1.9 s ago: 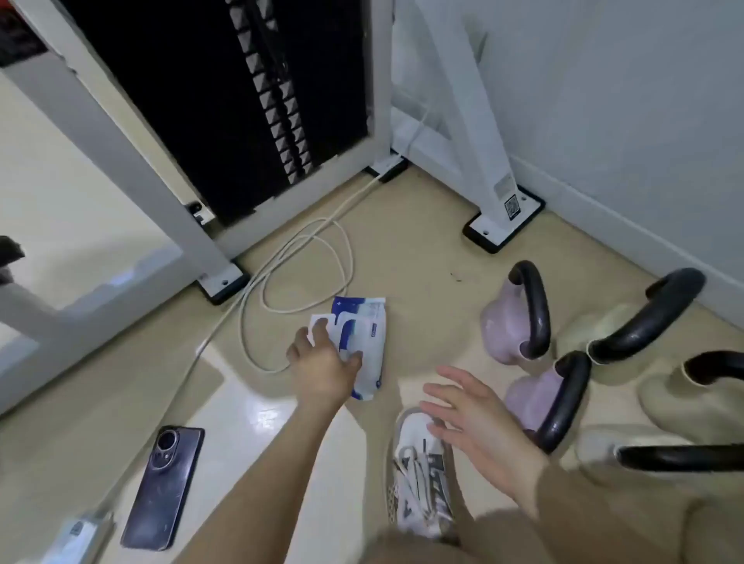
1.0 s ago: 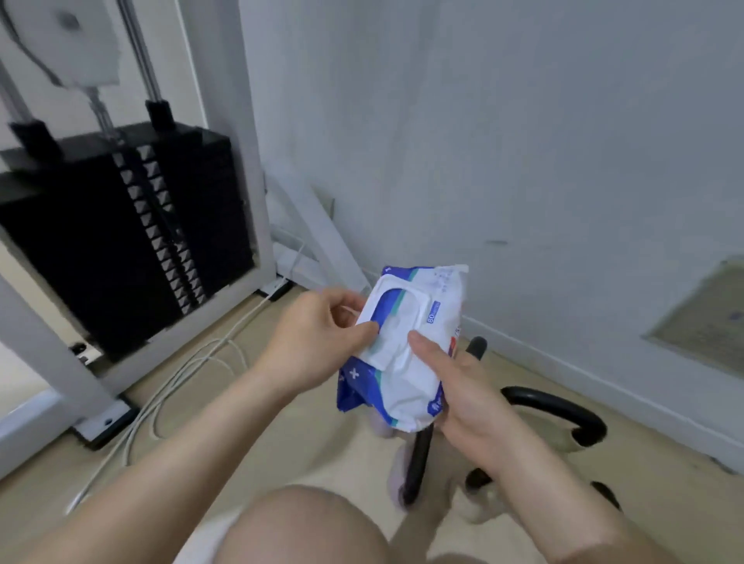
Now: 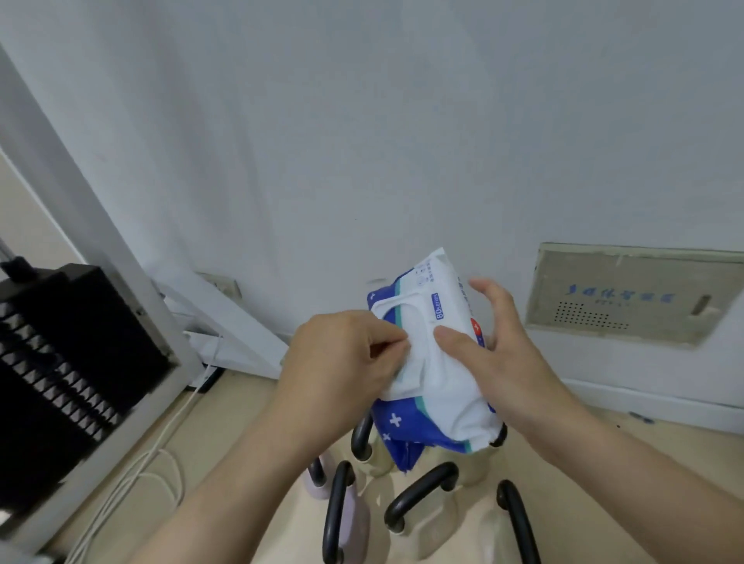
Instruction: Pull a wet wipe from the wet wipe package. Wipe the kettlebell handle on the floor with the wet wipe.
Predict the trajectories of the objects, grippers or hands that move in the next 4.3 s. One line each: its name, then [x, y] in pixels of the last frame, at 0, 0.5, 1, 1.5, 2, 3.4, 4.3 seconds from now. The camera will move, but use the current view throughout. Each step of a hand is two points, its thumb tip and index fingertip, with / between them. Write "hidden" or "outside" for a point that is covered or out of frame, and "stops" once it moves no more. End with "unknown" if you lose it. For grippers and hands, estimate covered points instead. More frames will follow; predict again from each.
blue and white wet wipe package: [430, 361] [437, 375] [433, 372] [430, 373] [423, 355] [362, 330] [200, 559]
white wet wipe: hidden [403, 350] [388, 361] [370, 358] [349, 354] [245, 377] [145, 530]
left hand: [404, 339]/[398, 353] [398, 329]/[406, 333] [370, 347]/[393, 336] [344, 273]/[362, 316] [290, 222]/[297, 277] [273, 327]/[265, 350] [174, 486]/[182, 490]
right hand: [434, 325]/[459, 275] [410, 360]/[407, 344] [420, 353]/[420, 355] [405, 372]/[407, 366] [406, 357]/[399, 348] [347, 312]/[353, 289] [192, 493]/[204, 457]

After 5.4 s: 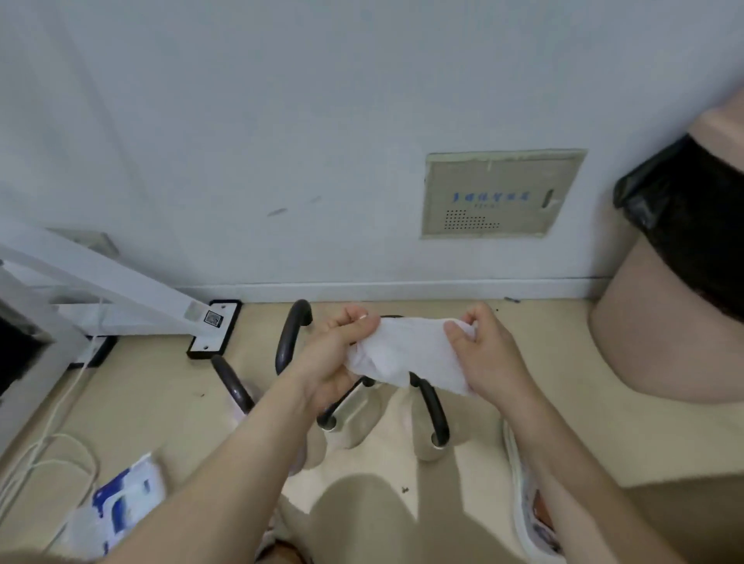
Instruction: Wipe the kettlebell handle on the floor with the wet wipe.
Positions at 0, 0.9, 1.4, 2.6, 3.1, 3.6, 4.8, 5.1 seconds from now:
white wet wipe: [410, 351] [426, 399] [432, 436] hidden [449, 415] [410, 440] [412, 450] [418, 464]
cream kettlebell with black handle: [428, 416] [422, 399] [436, 435] hidden [444, 429] [407, 455] [405, 471] [404, 475]
left hand: [381, 321]/[369, 325] [412, 413]/[425, 402] [419, 423]/[426, 416] unknown
right hand: [450, 320]/[461, 330] [416, 396]/[421, 402] [418, 415]/[418, 424] [467, 406]/[459, 404] [435, 412]/[423, 428] [407, 447]/[408, 463] [427, 449]/[425, 445] [412, 444]/[398, 456]

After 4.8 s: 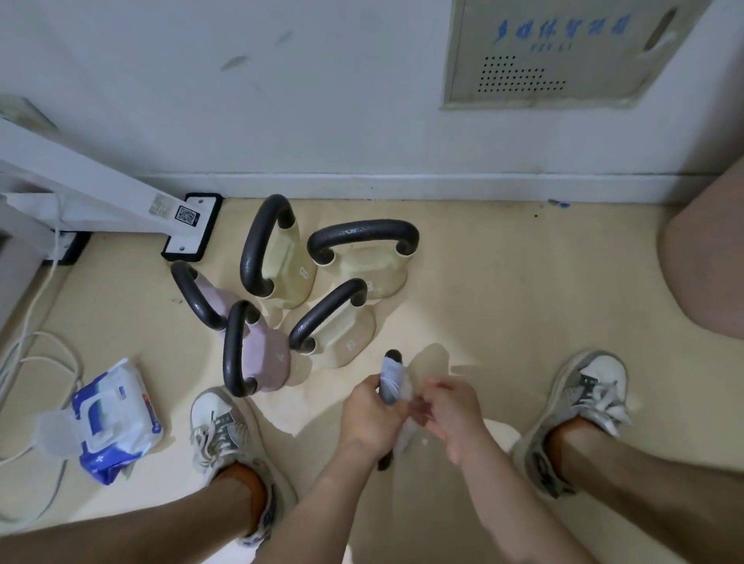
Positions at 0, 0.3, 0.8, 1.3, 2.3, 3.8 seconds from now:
white wet wipe: [398, 390] [403, 407] [386, 369] [387, 383] [389, 402] [388, 358]
left hand: [402, 403]/[399, 395] [403, 396]/[403, 392] [380, 396]/[385, 387] [377, 435]/[394, 421] [384, 472]/[384, 469] [377, 381]/[384, 361]
right hand: [417, 389]/[416, 382] [397, 384]/[381, 394] [376, 380]/[368, 389] [364, 386]/[370, 393] [377, 373]/[381, 383] [384, 357]/[398, 340]

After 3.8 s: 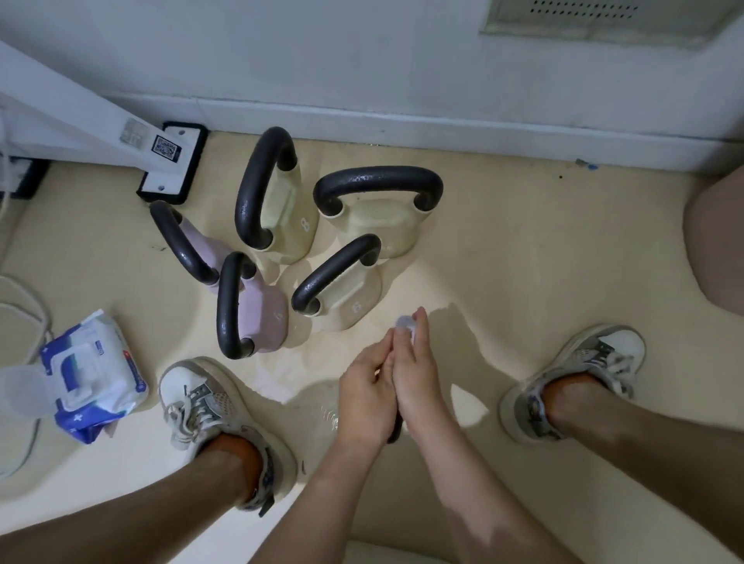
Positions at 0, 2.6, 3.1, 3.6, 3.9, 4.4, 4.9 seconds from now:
white wet wipe: [405, 324] [418, 418] [416, 353] [414, 377] [412, 367] [386, 383] [382, 390]
right hand: [400, 324]/[413, 305] [422, 364]/[398, 367] [437, 351]/[434, 331] [422, 369]/[401, 365] [429, 368]/[429, 359] [393, 363]/[383, 369] [380, 377]/[395, 356]

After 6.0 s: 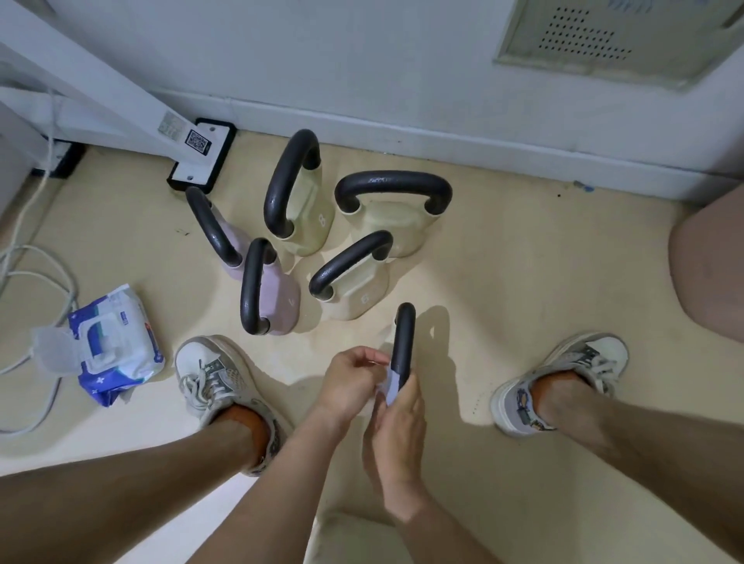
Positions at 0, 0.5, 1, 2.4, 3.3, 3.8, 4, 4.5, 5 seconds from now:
white wet wipe: [391, 385] [400, 291] [401, 298] [426, 362] [395, 336] [381, 349] [370, 354] [421, 353] [414, 378]
left hand: [379, 376]/[389, 365] [395, 290]/[404, 293] [394, 314]/[414, 312] [358, 346]/[372, 345] [373, 337]/[389, 339] [355, 333]/[375, 345] [329, 326]/[362, 340] [424, 306]/[425, 348] [408, 349]/[423, 323]
right hand: [382, 390]/[405, 368] [394, 303]/[393, 310] [400, 307]/[393, 290] [439, 337]/[447, 330] [384, 342]/[381, 347] [392, 342]/[402, 323] [389, 347]/[392, 333] [405, 349]/[394, 346] [416, 321]/[390, 334]

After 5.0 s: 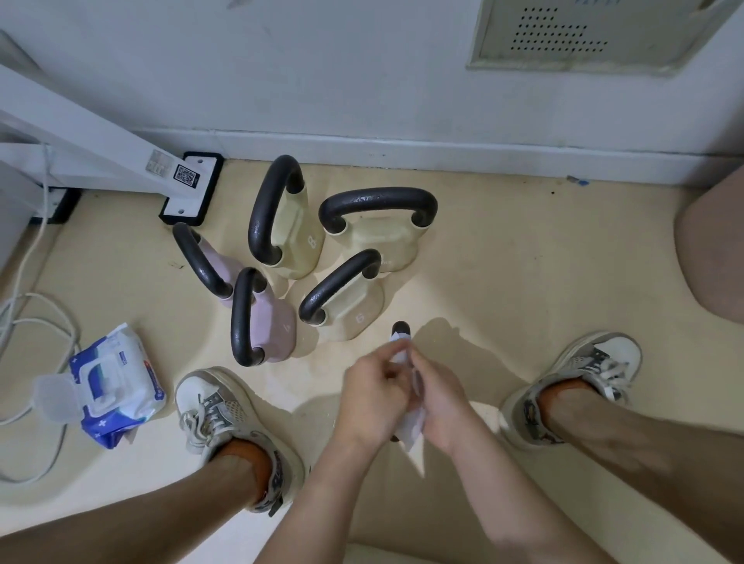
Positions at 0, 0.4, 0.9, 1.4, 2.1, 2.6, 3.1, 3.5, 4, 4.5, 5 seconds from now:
white wet wipe: [410, 401] [392, 377] [399, 362] [396, 343] [393, 413] [471, 347] [548, 306] [541, 322] [531, 343] [536, 352] [522, 365]
cream kettlebell with black handle: [400, 378] [400, 378] [400, 378] [400, 378] [399, 369] [463, 311] [537, 288] [529, 301] stops
left hand: [401, 373]/[415, 343] [389, 402]/[392, 409] [385, 323]/[397, 324] [392, 314]/[400, 313] [389, 351]/[411, 371] [483, 291]/[489, 314] [551, 287]/[550, 306] [518, 327]/[537, 334] [515, 356]/[518, 372] [510, 370]/[520, 368] [496, 390]/[504, 398]
right hand: [409, 341]/[384, 356] [388, 385]/[391, 380] [394, 326]/[381, 332] [395, 311]/[380, 319] [383, 377]/[372, 382] [470, 300]/[455, 313] [543, 296]/[523, 302] [512, 334]/[512, 329] [523, 371]/[507, 360] [514, 378]/[519, 385] [533, 364]/[524, 350]

